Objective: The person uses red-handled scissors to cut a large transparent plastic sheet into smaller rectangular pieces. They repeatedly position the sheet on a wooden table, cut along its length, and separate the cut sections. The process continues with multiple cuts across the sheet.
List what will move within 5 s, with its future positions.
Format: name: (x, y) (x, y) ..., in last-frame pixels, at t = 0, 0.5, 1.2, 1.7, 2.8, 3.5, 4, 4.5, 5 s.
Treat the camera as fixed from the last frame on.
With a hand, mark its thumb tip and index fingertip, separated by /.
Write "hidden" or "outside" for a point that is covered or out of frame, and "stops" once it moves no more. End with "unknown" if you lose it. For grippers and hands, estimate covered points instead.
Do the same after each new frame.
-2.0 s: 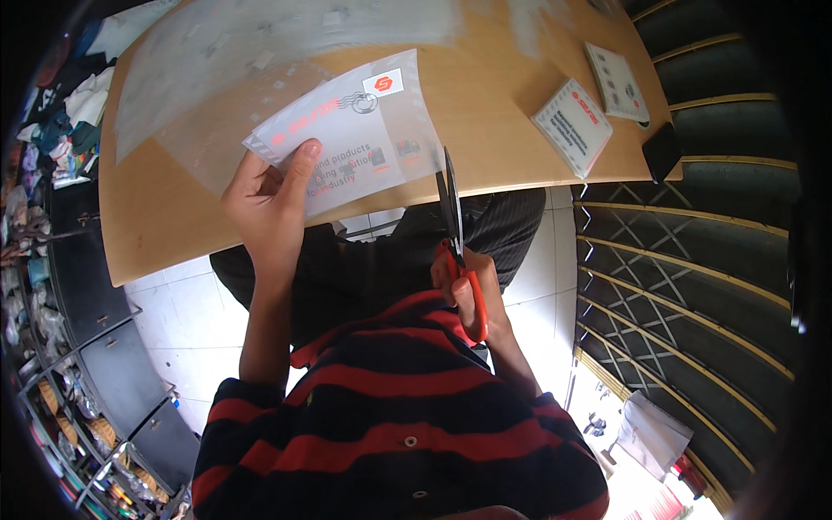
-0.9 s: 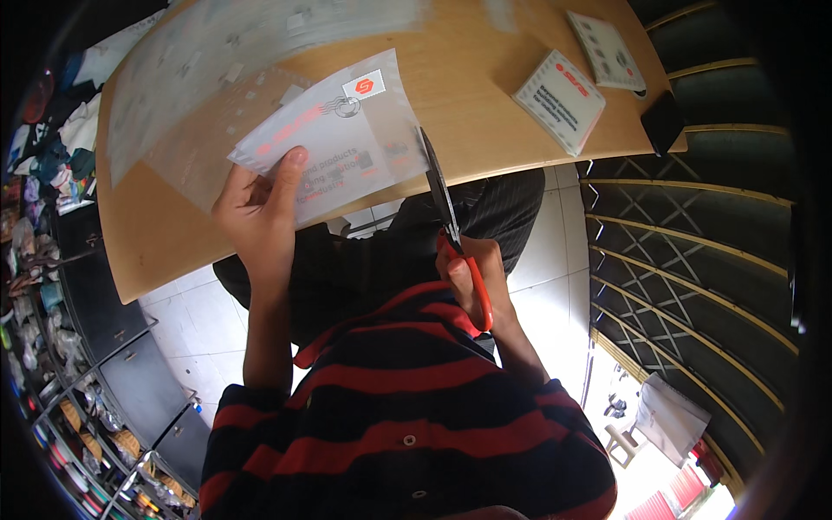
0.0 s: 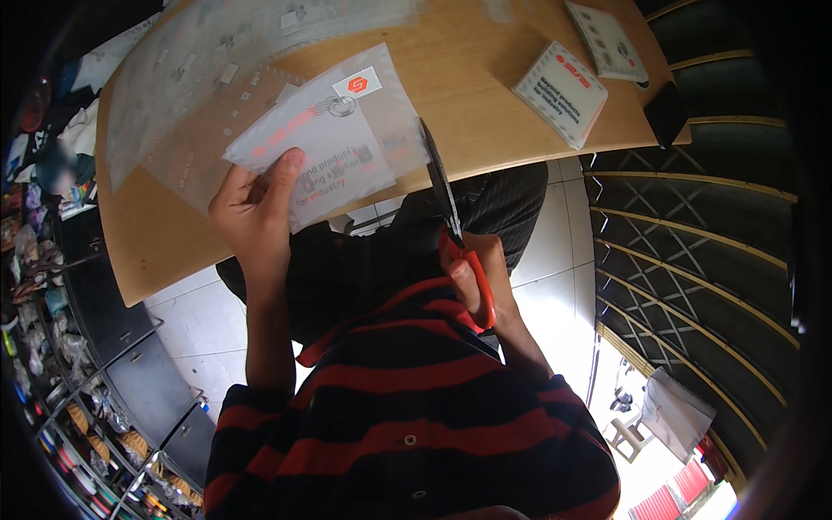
red-handled scissors: (458, 234) (462, 228) (461, 227) (459, 224) (449, 172) (452, 227) (475, 176) (419, 264) (438, 267)
small printed plastic pieces with red logo: (333, 138) (351, 146) (351, 149) (349, 151) (307, 119) (149, 242) (145, 256) stops
large transparent printed plastic sheet: (208, 136) (208, 136) (208, 136) (208, 136) (208, 136) (208, 136) (208, 136) (212, 176) (233, 155)
left hand: (293, 155)/(282, 138) (306, 158)/(297, 137) (307, 161)/(298, 141) (307, 163)/(301, 142) (276, 136)/(272, 121) (143, 258)/(141, 254) (211, 225)/(178, 210) (341, 227)/(311, 178) (296, 204)/(267, 166)
right hand: (443, 268)/(457, 268) (443, 264)/(462, 264) (443, 266)/(463, 262) (435, 260)/(464, 257) (420, 188)/(434, 215) (451, 234)/(471, 275) (471, 179)/(482, 230) (429, 293)/(435, 307) (443, 297)/(440, 303)

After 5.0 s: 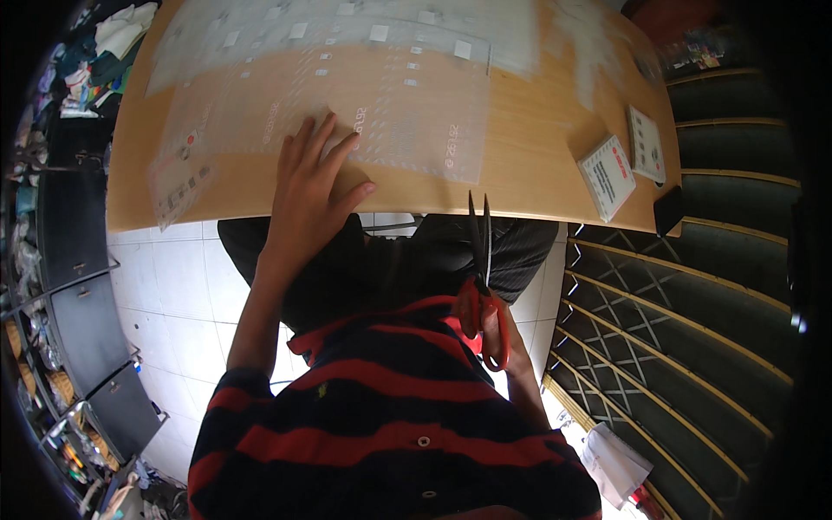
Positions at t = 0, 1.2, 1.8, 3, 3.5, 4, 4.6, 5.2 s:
red-handled scissors: (482, 285) (440, 270) (419, 292) (431, 298) (428, 299) (428, 302) (428, 305) (422, 301)
large transparent printed plastic sheet: (341, 112) (399, 117) (401, 119) (419, 145) (415, 151) (415, 154) (409, 166) (406, 171)
left hand: (369, 186)/(356, 138) (217, 219)/(200, 171) (301, 211)/(317, 227) (384, 231)/(395, 253) (382, 235)/(388, 253) (387, 239)/(392, 257) (386, 257)/(391, 272) (378, 262)/(386, 280)
right hand: (490, 310)/(468, 317) (448, 296)/(425, 290) (413, 326)/(415, 320) (419, 330)/(425, 327) (420, 325)/(421, 328) (426, 323)/(425, 332) (423, 331)/(431, 338) (417, 324)/(423, 334)

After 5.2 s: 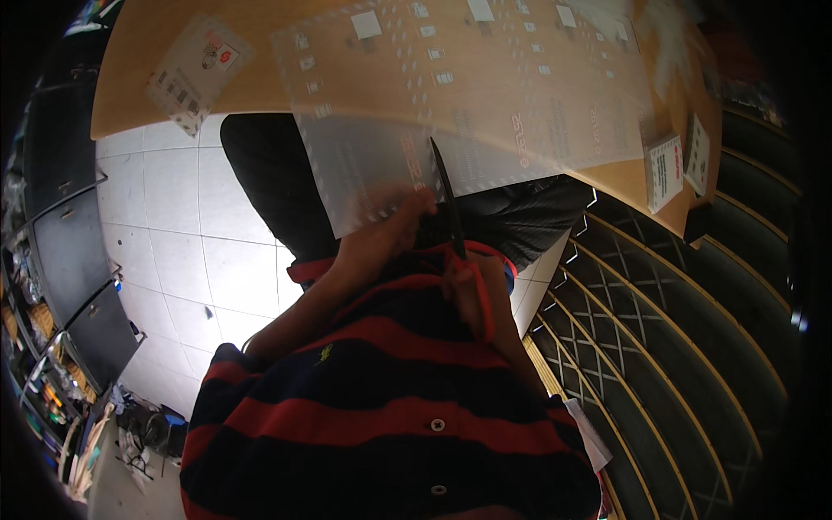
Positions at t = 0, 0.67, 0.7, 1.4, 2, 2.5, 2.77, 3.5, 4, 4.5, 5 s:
red-handled scissors: (459, 244) (456, 238) (456, 238) (453, 235) (451, 231) (448, 226) (447, 224) (446, 220) (448, 214) stops
large transparent printed plastic sheet: (471, 96) (464, 103) (464, 103) (461, 111) (459, 118) (456, 121) (455, 124) (460, 136) (466, 129) stops
left hand: (423, 192)/(426, 214) (425, 204)/(430, 226) (425, 205)/(430, 227) (423, 224)/(428, 241) (429, 230)/(436, 244) (429, 237)/(434, 250) (428, 243)/(436, 257) (437, 262)/(444, 278) (441, 335)/(434, 332) outside/(415, 516) (322, 159)/(321, 144)
right hand: (453, 271)/(450, 281) (442, 265)/(448, 275) (442, 264)/(448, 274) (439, 264)/(444, 268) (433, 256)/(441, 259) (434, 249)/(437, 257) (432, 250)/(434, 254) (435, 256)/(436, 253) (437, 241)/(442, 247) (443, 236)/(452, 252) (438, 241)/(446, 244)

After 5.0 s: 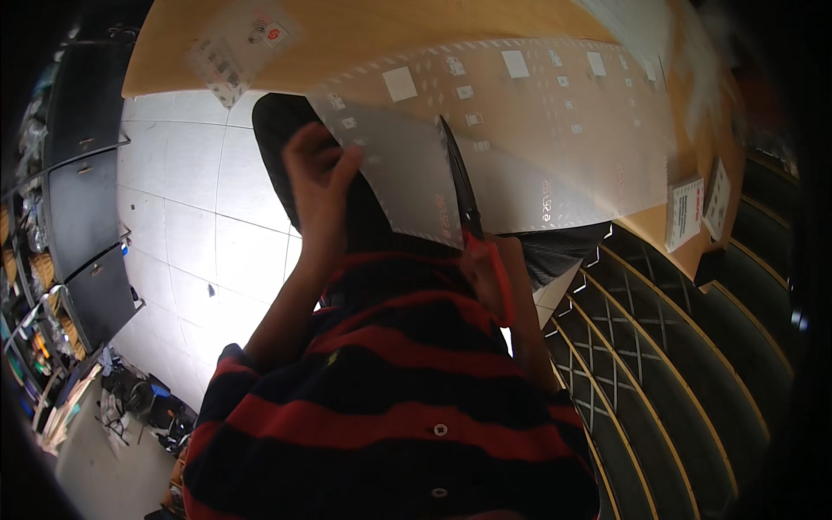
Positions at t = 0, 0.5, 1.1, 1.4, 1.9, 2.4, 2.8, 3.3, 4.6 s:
red-handled scissors: (472, 222) (472, 221) (468, 225) (467, 221) (462, 214) (458, 207) (457, 198) (449, 181) (518, 272)
large transparent printed plastic sheet: (504, 140) (500, 146) (497, 153) (495, 154) (493, 153) (495, 152) (504, 151) (591, 98) (591, 98)
rectangular translucent piece with striped border: hidden hidden hidden hidden hidden hidden hidden (377, 194) (465, 124)
left hand: (357, 151)/(357, 137) (380, 187)/(379, 183) (378, 210)/(374, 201) (380, 219)/(375, 209) (377, 221)/(372, 211) (374, 220)/(368, 210) (377, 225)/(371, 213) (374, 224)/(369, 214) (457, 153)/(483, 183)
right hand: (459, 251)/(465, 256) (468, 249)/(468, 256) (456, 248)/(461, 252) (468, 245)/(455, 238) (481, 242)/(470, 264) (478, 229)/(473, 267) (474, 219)/(473, 262) (440, 202)/(456, 237) (504, 292)/(490, 295)

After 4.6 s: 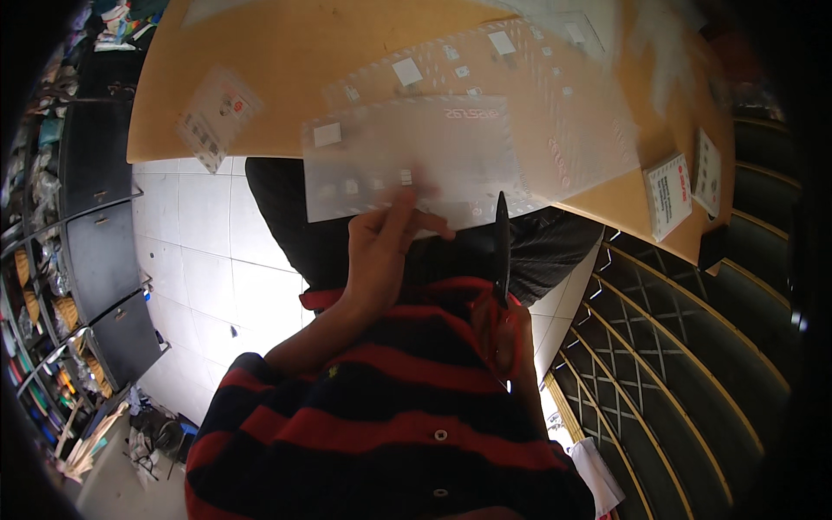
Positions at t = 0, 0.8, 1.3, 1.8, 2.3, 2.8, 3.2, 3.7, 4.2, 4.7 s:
red-handled scissors: (502, 289) (478, 286) (466, 283) (466, 282) (465, 282) (467, 284) (467, 280) (465, 264) (462, 244) (467, 207)
rectangular translucent piece with striped border: (410, 159) (423, 172) (423, 175) (421, 176) (419, 179) (417, 181) (418, 186) (422, 186) (417, 185) (393, 201)
left hand: (404, 187)/(437, 209) (419, 216)/(435, 227) (433, 217)/(439, 223) (437, 217)/(432, 232) (434, 216)/(434, 233) (436, 218)/(433, 246) (442, 223)/(437, 256) (447, 226)/(439, 256) (443, 231)/(437, 262) (446, 249)/(438, 257)
right hand: (489, 310)/(478, 314) (480, 315)/(466, 316) (470, 318)/(457, 315) (464, 314)/(464, 317) (446, 319)/(459, 311) (449, 318)/(460, 318) (454, 313)/(458, 316) (451, 293)/(453, 301) (451, 265)/(443, 280) (448, 237)/(453, 250)

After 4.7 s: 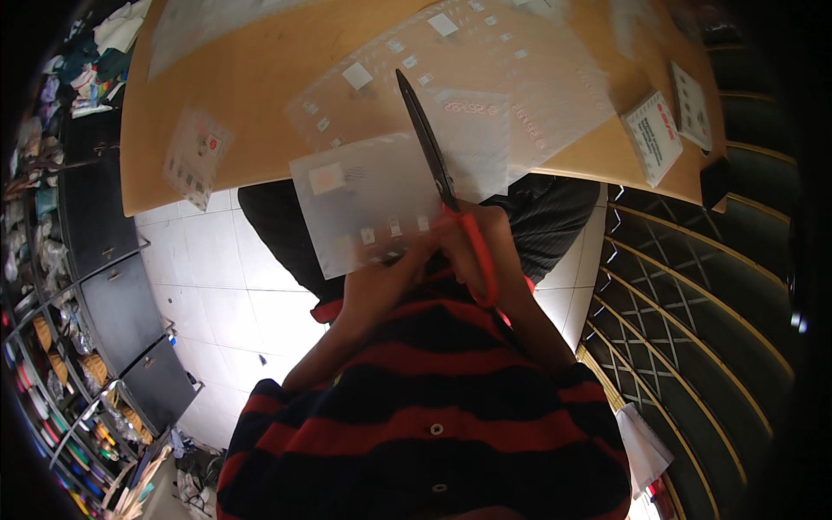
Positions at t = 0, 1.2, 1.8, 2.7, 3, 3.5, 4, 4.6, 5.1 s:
red-handled scissors: (446, 192) (595, 163) (494, 171) (490, 272) (534, 242) (525, 257) (506, 274) (469, 269) (470, 265)
large transparent printed plastic sheet: (458, 84) (458, 84) (458, 84) (458, 84) (435, 120) (353, 128) (383, 125) (394, 132) (387, 135)
rectangular translucent piece with striped border: (368, 201) (458, 161) (192, 142) (186, 127) stops
left hand: (433, 237)/(429, 248) (388, 174)/(392, 128) (185, 152)/(177, 152) (315, 172)/(326, 199) (365, 196)/(384, 203) (434, 221)/(456, 219) (301, 202)/(316, 212) (341, 188)/(346, 189) (341, 191)/(344, 190)
right hand: (432, 225)/(442, 238) (550, 185)/(544, 160) (466, 196)/(441, 216) (495, 294)/(481, 309) (534, 276)/(507, 271) (516, 292)/(499, 276) (505, 302)/(499, 292) (469, 312)/(475, 296) (459, 305)/(475, 294)

